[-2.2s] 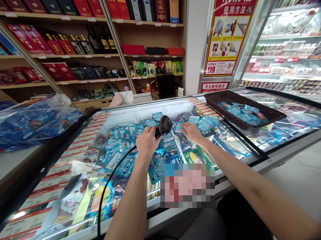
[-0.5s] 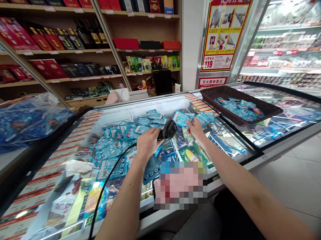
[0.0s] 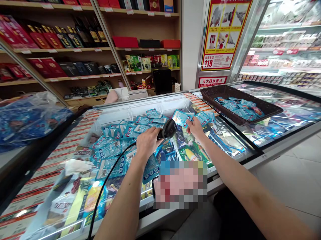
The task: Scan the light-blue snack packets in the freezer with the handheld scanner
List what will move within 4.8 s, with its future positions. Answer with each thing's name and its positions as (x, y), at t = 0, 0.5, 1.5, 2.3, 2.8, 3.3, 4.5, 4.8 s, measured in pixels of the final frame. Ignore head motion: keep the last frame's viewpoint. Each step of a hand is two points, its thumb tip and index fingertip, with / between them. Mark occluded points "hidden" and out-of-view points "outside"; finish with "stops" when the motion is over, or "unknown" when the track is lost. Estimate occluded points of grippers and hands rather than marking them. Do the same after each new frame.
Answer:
black corded handheld barcode scanner: (166, 131) (165, 130) (160, 127) (149, 130) (150, 130) (150, 131) (152, 130) (154, 130)
light-blue snack packet: (185, 117) (188, 115) (193, 117) (191, 118) (191, 118) (191, 118) hidden hidden
light-blue snack packet: hidden hidden hidden (165, 123) (165, 123) (167, 124) (178, 120) (179, 120)
left hand: (162, 137)/(161, 131) (162, 136)/(161, 131) (155, 135)/(154, 129) (146, 137)/(144, 131) (147, 138)/(144, 132) (148, 138)/(145, 132) (148, 138)/(147, 132) (150, 138)/(149, 131)

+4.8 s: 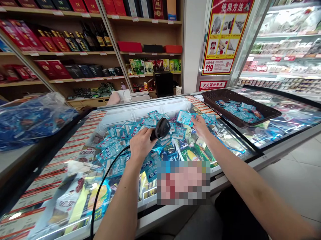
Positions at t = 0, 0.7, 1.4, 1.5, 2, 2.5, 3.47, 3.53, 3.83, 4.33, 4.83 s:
black corded handheld barcode scanner: (160, 130) (168, 134) (166, 133) (164, 131) (160, 130) (161, 131) (162, 132) (162, 132) (162, 132) (162, 132) (166, 133)
light-blue snack packet: (183, 121) (185, 121) (188, 119) (190, 118) (192, 118) (194, 117) (195, 117) (195, 117) (195, 117) hidden hidden
light-blue snack packet: (178, 133) (178, 133) (178, 133) (178, 133) (178, 133) (178, 133) (181, 133) (182, 133) (186, 131) (186, 121) (186, 120)
left hand: (156, 137)/(155, 131) (164, 140)/(162, 134) (161, 139)/(160, 133) (160, 138)/(158, 132) (157, 137)/(156, 132) (157, 138)/(156, 132) (158, 139)/(157, 133) (158, 139)/(156, 133) (158, 138)/(157, 132) (158, 139)/(157, 133) (162, 139)/(161, 134)

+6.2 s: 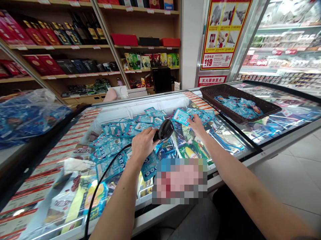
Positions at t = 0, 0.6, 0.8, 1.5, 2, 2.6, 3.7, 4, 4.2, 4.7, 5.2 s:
black corded handheld barcode scanner: (164, 131) (160, 129) (159, 129) (155, 128) (155, 128) (156, 129) (160, 130) (161, 131) (160, 130) (161, 130) (158, 129)
light-blue snack packet: hidden hidden hidden (170, 125) (172, 128) (179, 130) (177, 117) (177, 118) (176, 118) (176, 118) (182, 117)
left hand: (159, 138)/(158, 132) (155, 136)/(154, 130) (155, 136)/(153, 130) (152, 135)/(149, 130) (153, 136)/(150, 130) (153, 136)/(151, 130) (157, 137)/(156, 131) (157, 137)/(155, 132) (157, 137)/(156, 131) (157, 137)/(156, 131) (155, 137)/(154, 130)
right hand: (188, 118)/(189, 116) (192, 119)/(190, 113) (191, 120)/(191, 115) (185, 123)/(180, 118) (178, 128)/(175, 124) (180, 125)/(182, 122) (184, 119)/(186, 118) (184, 120)/(185, 118) (184, 120)/(185, 118) (183, 120)/(185, 120) (189, 118)/(191, 114)

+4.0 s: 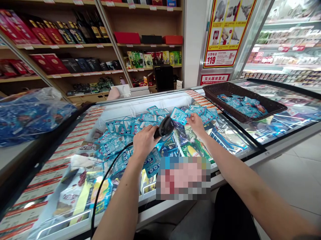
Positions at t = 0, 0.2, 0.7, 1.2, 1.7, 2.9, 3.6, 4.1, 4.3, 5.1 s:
black corded handheld barcode scanner: (164, 129) (163, 128) (164, 128) (161, 127) (159, 127) (152, 123) (159, 125) (160, 127) (161, 127) (163, 128)
light-blue snack packet: (180, 117) (179, 116) (179, 116) (184, 115) (190, 117) (192, 116) (192, 116) hidden hidden hidden
light-blue snack packet: hidden hidden hidden hidden hidden (173, 132) (180, 135) (183, 130) (184, 128) (182, 120)
left hand: (160, 135)/(158, 130) (160, 135)/(159, 129) (160, 135)/(159, 129) (158, 134)/(157, 128) (156, 134)/(154, 128) (151, 131)/(147, 126) (156, 133)/(153, 127) (158, 134)/(156, 129) (158, 135)/(156, 129) (159, 135)/(158, 129)
right hand: (187, 118)/(188, 117) (186, 118)/(188, 116) (186, 119)/(188, 118) (191, 116)/(193, 113) (194, 118)/(195, 114) (176, 130)/(174, 128) (177, 131)/(181, 127) (183, 123)/(186, 122) (185, 123)/(185, 122) (188, 119)/(188, 115)

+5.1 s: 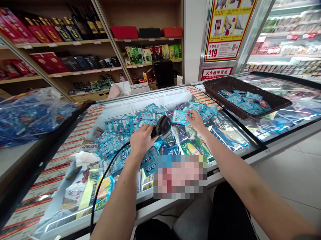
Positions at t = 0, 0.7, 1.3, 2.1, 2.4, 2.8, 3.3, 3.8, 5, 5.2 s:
light-blue snack packet: (181, 118) (180, 117) (181, 117) (181, 117) (182, 118) (189, 115) (188, 117) (188, 117) hidden hidden
light-blue snack packet: hidden hidden hidden hidden hidden hidden (163, 134) (172, 133) (179, 118) (179, 118)
right hand: (186, 117)/(186, 113) (186, 117)/(187, 113) (186, 117)/(187, 114) (186, 116)/(187, 114) (187, 116)/(188, 111) (191, 115)/(191, 112) (171, 137)/(167, 137) (173, 138)/(173, 126) (184, 117)/(187, 111) (184, 117)/(184, 114)

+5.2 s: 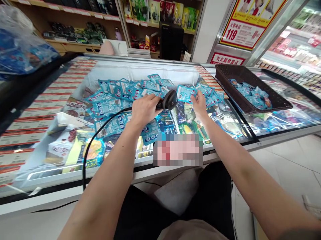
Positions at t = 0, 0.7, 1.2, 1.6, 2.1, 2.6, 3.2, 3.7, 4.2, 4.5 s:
black corded handheld barcode scanner: (167, 101) (167, 103) (167, 103) (167, 103) (167, 103) (163, 97) (160, 94) (156, 92) stops
light-blue snack packet: hidden hidden hidden hidden hidden hidden (165, 107) (165, 107) (170, 113) (170, 112)
left hand: (162, 108)/(161, 101) (162, 108)/(161, 102) (162, 109)/(161, 102) (162, 109)/(161, 102) (162, 109)/(162, 102) (158, 104)/(156, 97) (156, 103)/(154, 96) (154, 100)/(150, 94) stops
right hand: (192, 93)/(192, 91) (193, 94)/(192, 92) (192, 94)/(193, 93) (191, 95)/(192, 93) (191, 96)/(192, 93) (195, 96)/(194, 91) (188, 99)/(187, 99) (178, 107)/(172, 101) (178, 108)/(178, 103) (175, 115)/(173, 99)

